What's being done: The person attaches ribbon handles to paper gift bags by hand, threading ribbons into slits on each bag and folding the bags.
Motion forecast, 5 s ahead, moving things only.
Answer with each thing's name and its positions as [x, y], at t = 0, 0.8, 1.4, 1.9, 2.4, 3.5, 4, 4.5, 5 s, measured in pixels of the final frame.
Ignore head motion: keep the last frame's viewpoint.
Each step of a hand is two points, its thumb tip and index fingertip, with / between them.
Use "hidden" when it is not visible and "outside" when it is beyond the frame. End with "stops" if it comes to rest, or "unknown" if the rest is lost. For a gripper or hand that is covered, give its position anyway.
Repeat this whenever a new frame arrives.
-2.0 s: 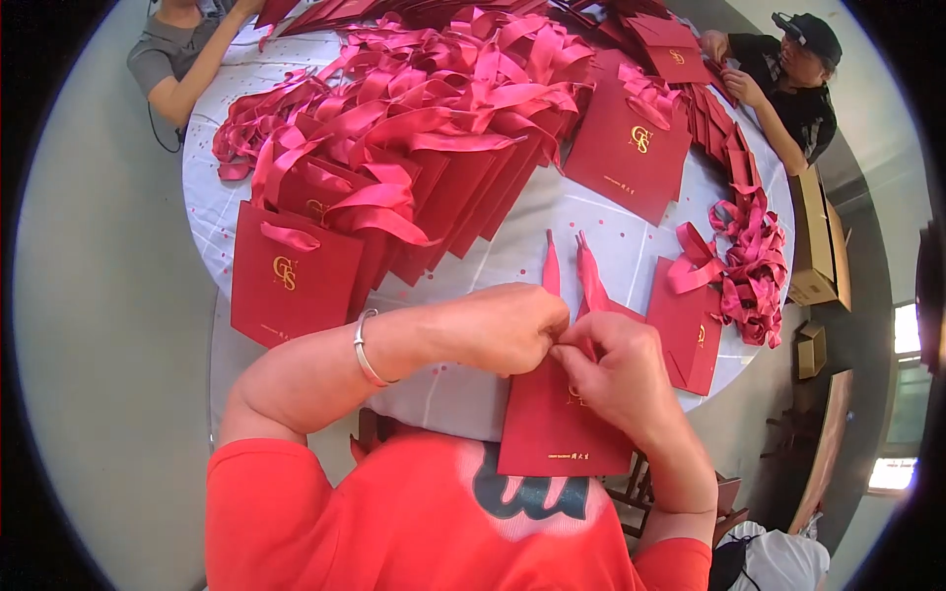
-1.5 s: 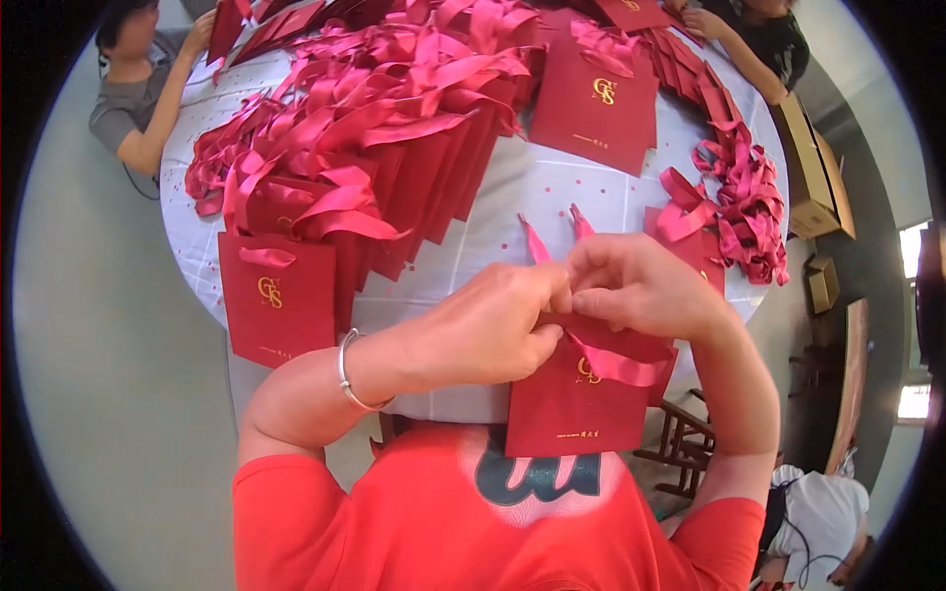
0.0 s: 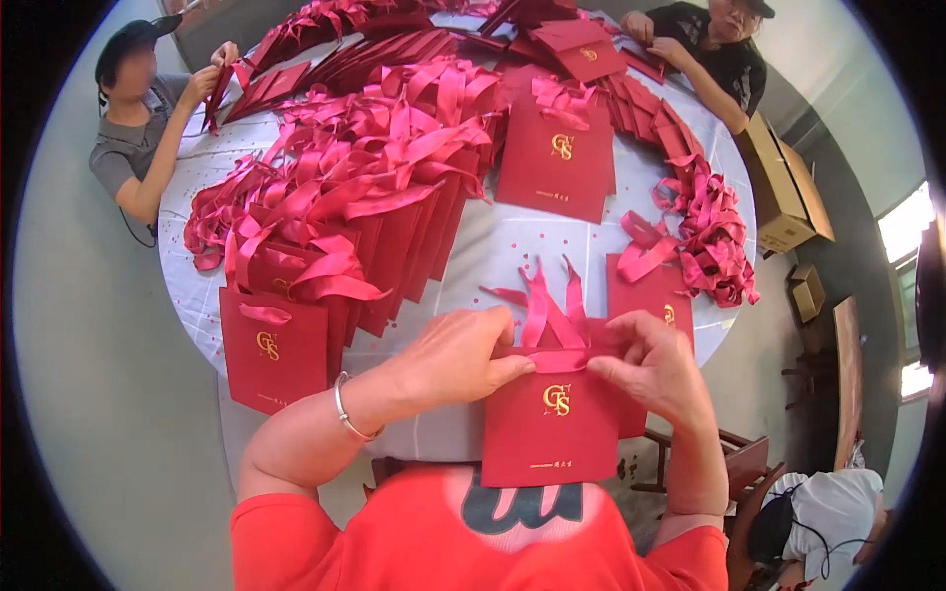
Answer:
red paper gift bag with gold logo: [553, 414] [559, 163] [553, 183] stops
red paper gift bag with gold logo: [630, 406] [630, 406] [630, 406] [579, 391] [544, 387] [508, 402] stops
pink satin ribbon: [557, 359] [578, 122] [564, 139] stops
pink satin ribbon: [645, 251] [645, 251] [645, 251] [645, 251] [645, 251] [633, 266] [596, 265] [594, 307] [585, 322]
left hand: [525, 366]/[499, 342] [528, 332]/[521, 287] [523, 365]/[525, 333] [522, 343]/[522, 318] [494, 254]/[527, 274] [530, 344]/[510, 330] stops
right hand: [595, 365]/[617, 335] [610, 143]/[611, 132] [594, 377]/[602, 324] [551, 456]/[569, 393] [519, 467]/[547, 401] [580, 363]/[603, 325] [588, 339]/[602, 335] [593, 383]/[611, 386] [600, 259]/[618, 260]

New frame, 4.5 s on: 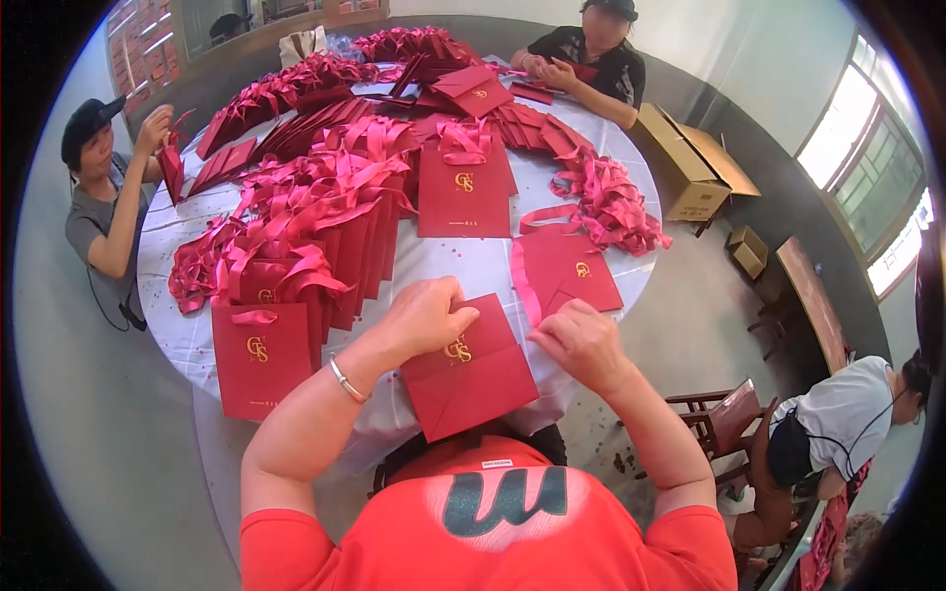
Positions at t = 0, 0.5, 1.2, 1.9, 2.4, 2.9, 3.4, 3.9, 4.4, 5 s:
red paper gift bag with gold logo: [467, 368] [469, 373] [466, 379] [460, 356] [462, 361] [459, 357] [457, 366] [454, 362] [450, 358] [454, 345]
pink satin ribbon: [525, 288] [527, 314] [532, 332] [601, 322] [597, 324] [602, 322] [595, 327] [594, 326] [532, 359] [534, 374]
left hand: [472, 315]/[452, 310] [473, 317]/[453, 313] [472, 326]/[468, 324] [467, 320]/[478, 321] [466, 322]/[477, 323] [471, 320]/[471, 322] [463, 332]/[471, 323] [459, 332]/[466, 323] [454, 320]/[456, 311] [464, 318]/[456, 301]
right hand: [536, 334]/[551, 331] [516, 243]/[532, 242] [511, 256]/[528, 258] [499, 291]/[496, 284] [489, 308]/[486, 301] [505, 317]/[508, 302] [484, 323]/[486, 308] [475, 319]/[481, 314] [471, 310]/[475, 300] [474, 303]/[458, 311]

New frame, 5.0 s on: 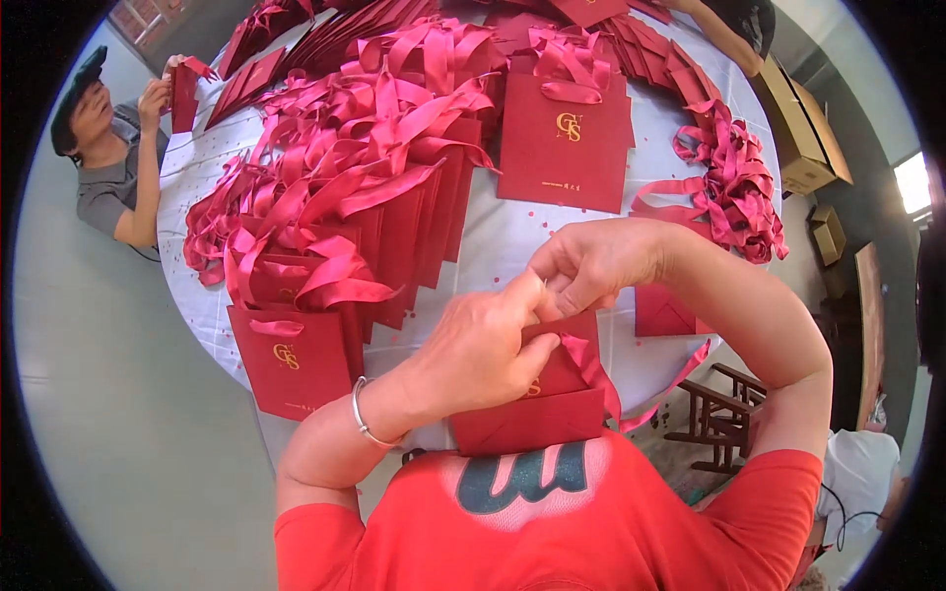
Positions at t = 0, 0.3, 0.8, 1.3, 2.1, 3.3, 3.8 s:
red paper gift bag with gold logo: [529, 384] [526, 383] [529, 385] [523, 381] [505, 378] [551, 371] [553, 367]
pink satin ribbon: [609, 396] [609, 395] [611, 356] [575, 335] [706, 362] [618, 331] [606, 315]
left hand: [547, 339]/[540, 317] [544, 341]/[535, 317] [544, 339]/[536, 315] [542, 321]/[546, 298] [513, 310]/[523, 302] [501, 303]/[518, 298] [504, 318]/[515, 310]
right hand: [563, 319]/[540, 319] [543, 295]/[531, 274] [562, 205]/[565, 199] [598, 353]/[615, 341] [725, 391]/[718, 351] [604, 296]/[601, 287] [613, 283]/[597, 271]

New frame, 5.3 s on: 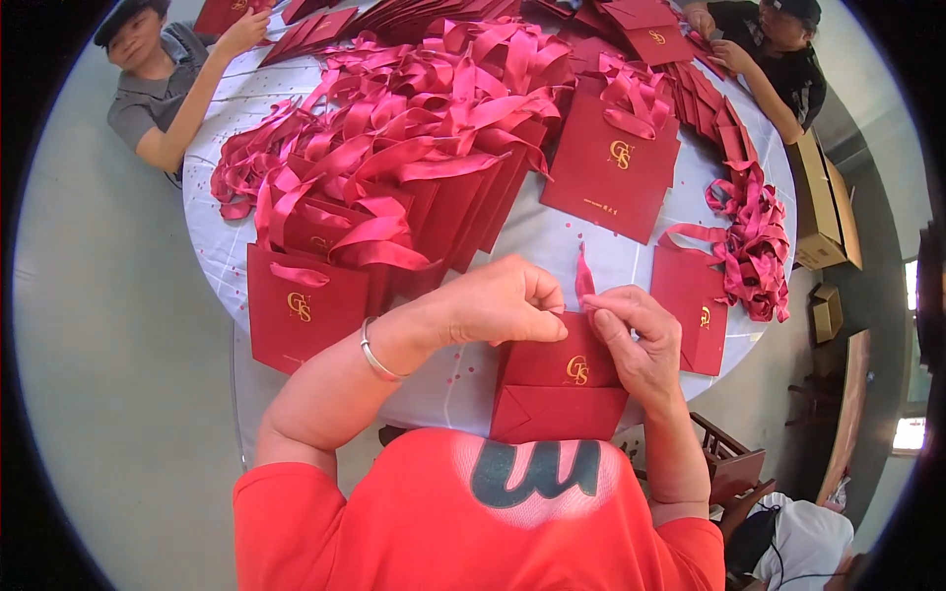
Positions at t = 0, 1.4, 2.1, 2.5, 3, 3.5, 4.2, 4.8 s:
red paper gift bag with gold logo: [562, 378] [549, 381] [575, 379] [577, 381] [581, 392] [571, 387] stops
pink satin ribbon: [587, 293] [591, 291] [624, 383] [614, 387] [587, 390] [582, 350] [578, 336] [572, 316]
left hand: [559, 335]/[546, 333] [541, 325]/[550, 319] [549, 344]/[553, 323] [540, 351]/[537, 324] [546, 368]/[544, 343] [542, 345]/[549, 322] [539, 340]/[566, 314] [531, 327]/[546, 306]
right hand: [595, 316]/[590, 300] [567, 345]/[574, 341] [567, 322]/[551, 314] [558, 336]/[537, 316] [551, 258]/[561, 234] [619, 238]/[629, 244] [613, 267]/[621, 256] [574, 349]/[562, 329]

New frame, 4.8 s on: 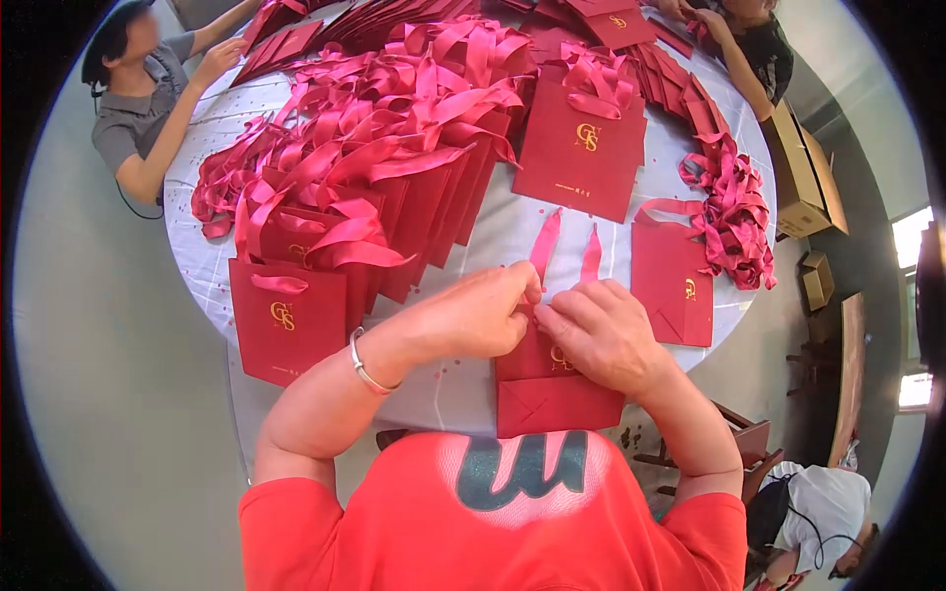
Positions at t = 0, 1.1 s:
pink satin ribbon: [554, 300] [570, 328]
left hand: [515, 315]/[528, 293] [545, 322]/[543, 318]
right hand: [559, 333]/[544, 314] [527, 275]/[541, 278]

